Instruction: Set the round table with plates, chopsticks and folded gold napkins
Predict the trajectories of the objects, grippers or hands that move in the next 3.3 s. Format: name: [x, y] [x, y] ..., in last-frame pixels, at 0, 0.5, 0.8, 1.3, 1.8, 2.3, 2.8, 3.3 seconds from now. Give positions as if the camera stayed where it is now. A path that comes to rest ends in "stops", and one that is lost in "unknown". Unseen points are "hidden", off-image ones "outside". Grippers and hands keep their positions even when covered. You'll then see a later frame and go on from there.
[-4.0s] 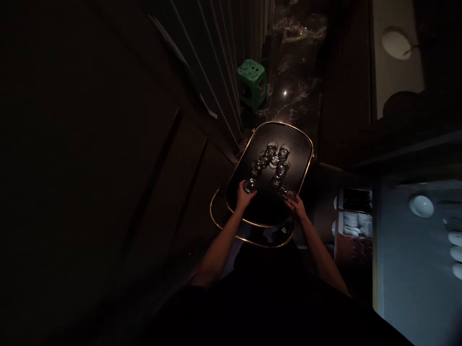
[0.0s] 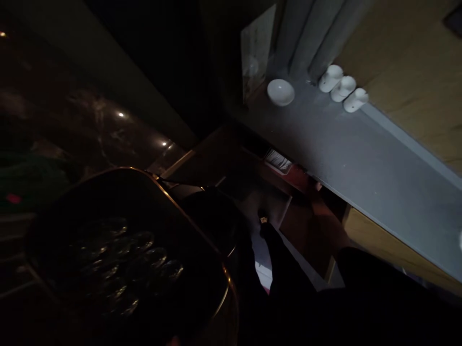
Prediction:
small clear glass: hidden [338, 229] [311, 235] [255, 247] outside [148, 288] [148, 281] [139, 285]
small clear glass: hidden [349, 239] [319, 239] [259, 239] [212, 253] [169, 266] [154, 269] [144, 283]

